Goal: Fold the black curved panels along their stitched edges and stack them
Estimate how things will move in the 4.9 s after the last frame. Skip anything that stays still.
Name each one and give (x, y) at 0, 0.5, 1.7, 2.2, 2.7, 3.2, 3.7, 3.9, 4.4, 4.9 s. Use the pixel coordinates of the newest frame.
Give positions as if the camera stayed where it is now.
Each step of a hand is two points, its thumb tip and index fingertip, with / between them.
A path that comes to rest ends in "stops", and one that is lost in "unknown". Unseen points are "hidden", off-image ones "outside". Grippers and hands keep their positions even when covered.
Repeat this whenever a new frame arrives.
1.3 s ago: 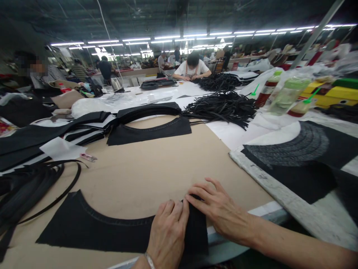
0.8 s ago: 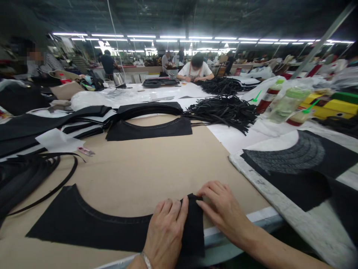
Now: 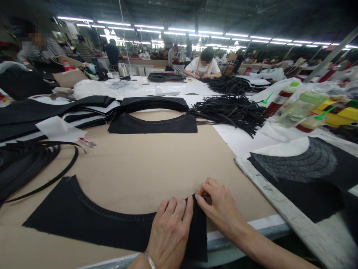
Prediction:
black curved fabric panel: (115, 230) (114, 229) (135, 219) (146, 214) (150, 185) (163, 130) (153, 127) stops
black curved fabric panel: (350, 217) (350, 217) (350, 217) (350, 217) (350, 217) (350, 217) (350, 217) outside outside hidden
left hand: (182, 215)/(193, 198) (183, 214)/(193, 197) (159, 243)/(164, 212) (97, 216)/(109, 194) (102, 177)/(109, 172) (135, 116)/(145, 111) (186, 163)/(191, 162) (231, 182)/(237, 184) (299, 213)/(314, 216) (270, 209)/(287, 177)
right hand: (201, 194)/(201, 201) (198, 192)/(199, 189) (202, 215)/(176, 208) unknown

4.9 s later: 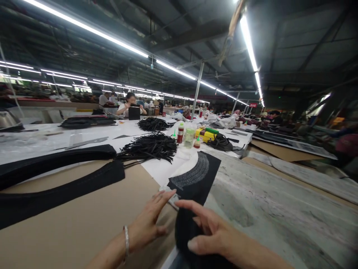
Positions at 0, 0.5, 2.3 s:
black curved fabric panel: (193, 235) (93, 251) hidden
left hand: (169, 229)/(175, 194) (62, 262)/(112, 266) unknown
right hand: (195, 244)/(180, 202) (124, 231)/(131, 201) outside

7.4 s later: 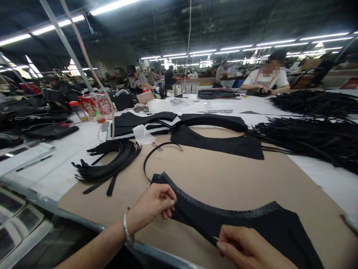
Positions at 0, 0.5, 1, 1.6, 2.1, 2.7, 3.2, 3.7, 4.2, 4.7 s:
narrow black binding strip: (196, 225) (222, 263) (228, 240) (219, 216) (217, 215) (215, 213) (210, 211) stops
left hand: (179, 203)/(175, 203) outside (203, 224)/(201, 233) (202, 206)/(201, 212) (201, 205)/(201, 211) (199, 205)/(199, 210) (194, 203)/(195, 208) stops

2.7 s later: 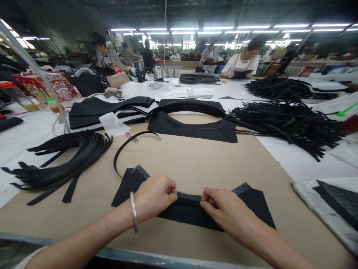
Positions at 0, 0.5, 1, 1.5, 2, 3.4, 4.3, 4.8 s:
narrow black binding strip: (189, 202) (185, 200) (185, 200) (185, 200) (183, 200) (191, 201) (181, 198) (181, 198)
left hand: (173, 196)/(173, 202) (169, 194)/(170, 200) (169, 194)/(170, 199) (168, 195)/(170, 200) (170, 194)/(169, 200) (179, 195)/(182, 196) (180, 216)/(193, 206) (178, 215)/(198, 205)
right hand: (207, 202)/(207, 209) (200, 200)/(200, 206) (199, 199)/(200, 207) (200, 199)/(201, 206) (199, 202)/(200, 200) (201, 201)/(206, 201) (221, 201)/(226, 203) (230, 199)/(234, 203)

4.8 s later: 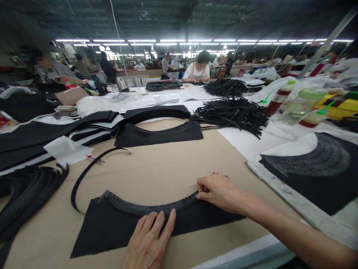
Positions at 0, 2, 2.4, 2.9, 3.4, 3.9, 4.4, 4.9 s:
narrow black binding strip: (157, 211) (160, 213) (158, 211) (162, 213) (161, 212) (164, 211) (163, 210) (169, 209)
right hand: (201, 194)/(205, 197) (214, 183)/(215, 182) (215, 182)/(215, 185) (172, 214)/(159, 217) (168, 220)/(151, 216) (168, 219)/(151, 217) (170, 219)/(152, 216) (151, 224)/(130, 218)

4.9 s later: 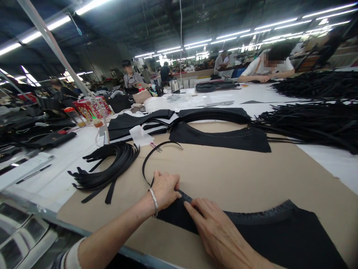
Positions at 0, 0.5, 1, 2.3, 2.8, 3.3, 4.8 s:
narrow black binding strip: (225, 217) (223, 217) (224, 216) hidden hidden (174, 190) (212, 215)
left hand: (181, 195)/(178, 191) (169, 185)/(170, 182) (169, 185)/(169, 180) (167, 195)/(168, 192) (169, 197)/(167, 190) (162, 184)/(167, 175) (161, 179)/(169, 185)

